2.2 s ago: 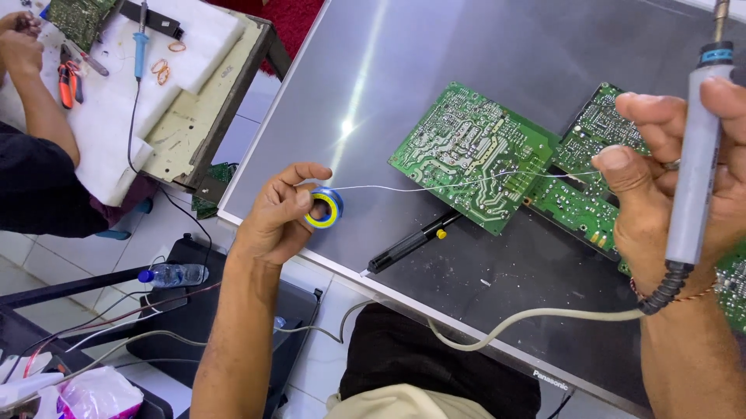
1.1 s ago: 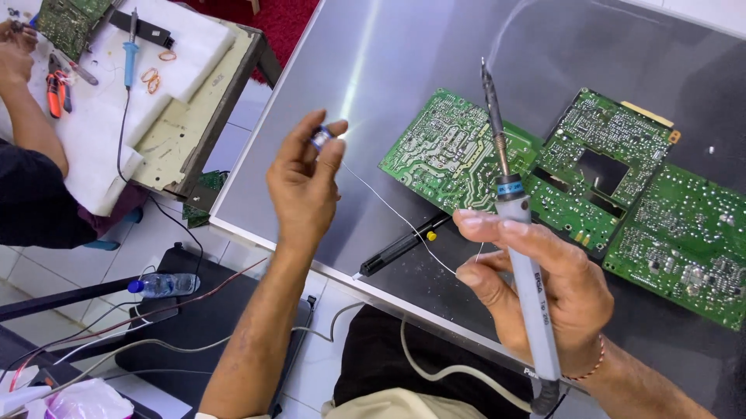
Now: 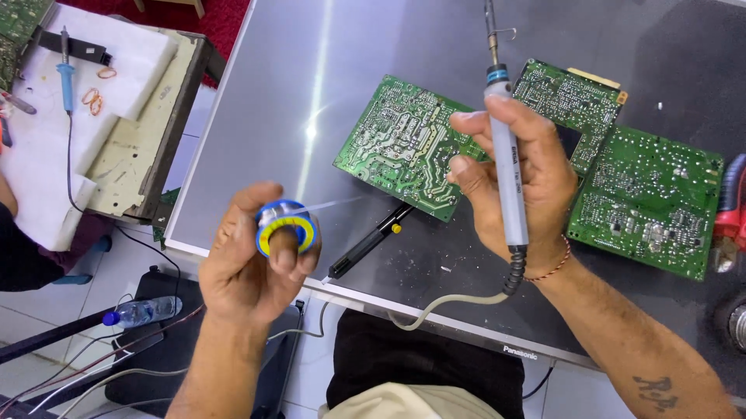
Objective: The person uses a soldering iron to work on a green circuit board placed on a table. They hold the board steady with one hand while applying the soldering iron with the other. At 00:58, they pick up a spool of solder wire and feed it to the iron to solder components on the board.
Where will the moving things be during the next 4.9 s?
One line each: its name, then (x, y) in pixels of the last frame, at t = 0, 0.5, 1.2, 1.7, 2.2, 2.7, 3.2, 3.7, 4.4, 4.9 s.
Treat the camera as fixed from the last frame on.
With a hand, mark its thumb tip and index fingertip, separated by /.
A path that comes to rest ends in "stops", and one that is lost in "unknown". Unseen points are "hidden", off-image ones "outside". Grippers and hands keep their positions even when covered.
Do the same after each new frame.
blue spool of solder wire: (286, 229) (335, 191) (279, 188) (343, 212) (322, 209) (302, 201) hidden hidden (312, 207) (312, 207)
grey soldering iron: (504, 134) (461, 201) (394, 252) (410, 207) (486, 129) (622, 174) (589, 195) (563, 197) (563, 197) (570, 186)
left hand: (247, 229)/(274, 187) (353, 203)/(324, 176) (246, 180)/(274, 170) (351, 224)/(335, 198) (344, 221)/(331, 188) (323, 222)/(326, 202) (355, 229)/(352, 209) (364, 209)/(359, 203) (386, 141)/(362, 104) (387, 107)/(371, 108)
right hand: (455, 155)/(491, 105) (424, 221)/(436, 205) (389, 274)/(376, 270) (387, 230)/(389, 217) (448, 159)/(480, 112) (694, 203)/(642, 152) (592, 217)/(593, 182) (569, 189)/(567, 182) (563, 193)/(572, 185) (566, 179)/(571, 171)

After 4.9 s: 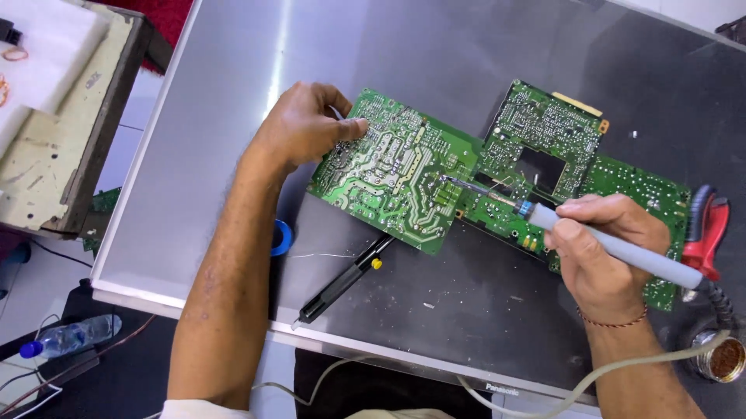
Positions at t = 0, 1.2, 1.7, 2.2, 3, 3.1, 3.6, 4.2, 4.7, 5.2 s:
grey soldering iron: (565, 227) (563, 217) (524, 250) (518, 249) (527, 240) (528, 238) (524, 242) (531, 238) (528, 239) (519, 251)
square green circuit board: (396, 169) (400, 139) stops
left hand: (367, 126)/(349, 125) (357, 112)/(333, 121) stops
right hand: (562, 220)/(565, 210) (552, 207)/(556, 193) (509, 250)/(521, 238) (502, 245)/(513, 234) (516, 230)/(526, 226) (521, 225)/(527, 225) (511, 236)/(521, 231) (520, 227)/(529, 221) (516, 230)/(525, 224) (501, 244)/(512, 238)

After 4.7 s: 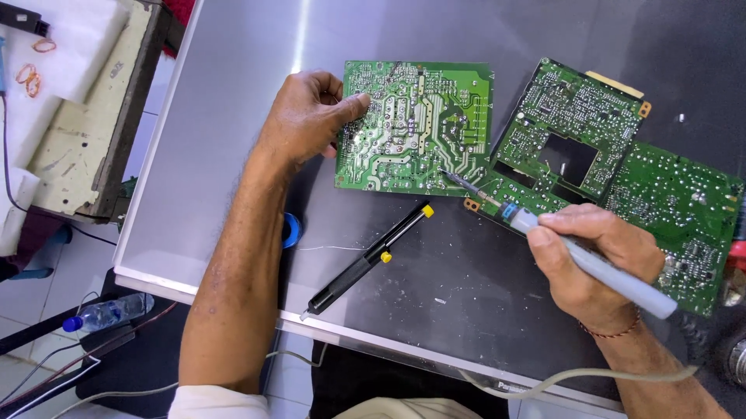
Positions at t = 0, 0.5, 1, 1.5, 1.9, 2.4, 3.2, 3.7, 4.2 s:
grey soldering iron: (550, 237) (539, 252) (535, 252) (540, 249) (534, 250) (532, 253) (581, 225) (579, 224) (553, 249)
right hand: (537, 228)/(547, 222) (519, 242)/(531, 237) (515, 244)/(531, 240) (523, 240)/(538, 233) (519, 242)/(533, 238) (516, 246)/(529, 239) (581, 211)/(585, 209) (579, 211)/(583, 207) (549, 236)/(556, 231)

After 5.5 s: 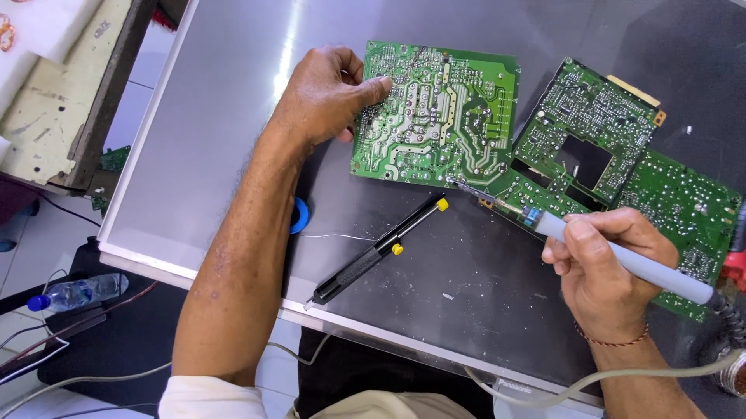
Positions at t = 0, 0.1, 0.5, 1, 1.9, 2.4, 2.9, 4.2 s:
grey soldering iron: (576, 237) (576, 238) (569, 244) (558, 258) (579, 245) (591, 247) (584, 250) (586, 245)
right hand: (576, 221)/(570, 227) (575, 222)/(568, 227) (569, 231)/(572, 232) (552, 246)/(560, 240) (573, 242)/(583, 215) (593, 232)/(586, 224) (587, 236)/(582, 227) (578, 233)/(582, 222)

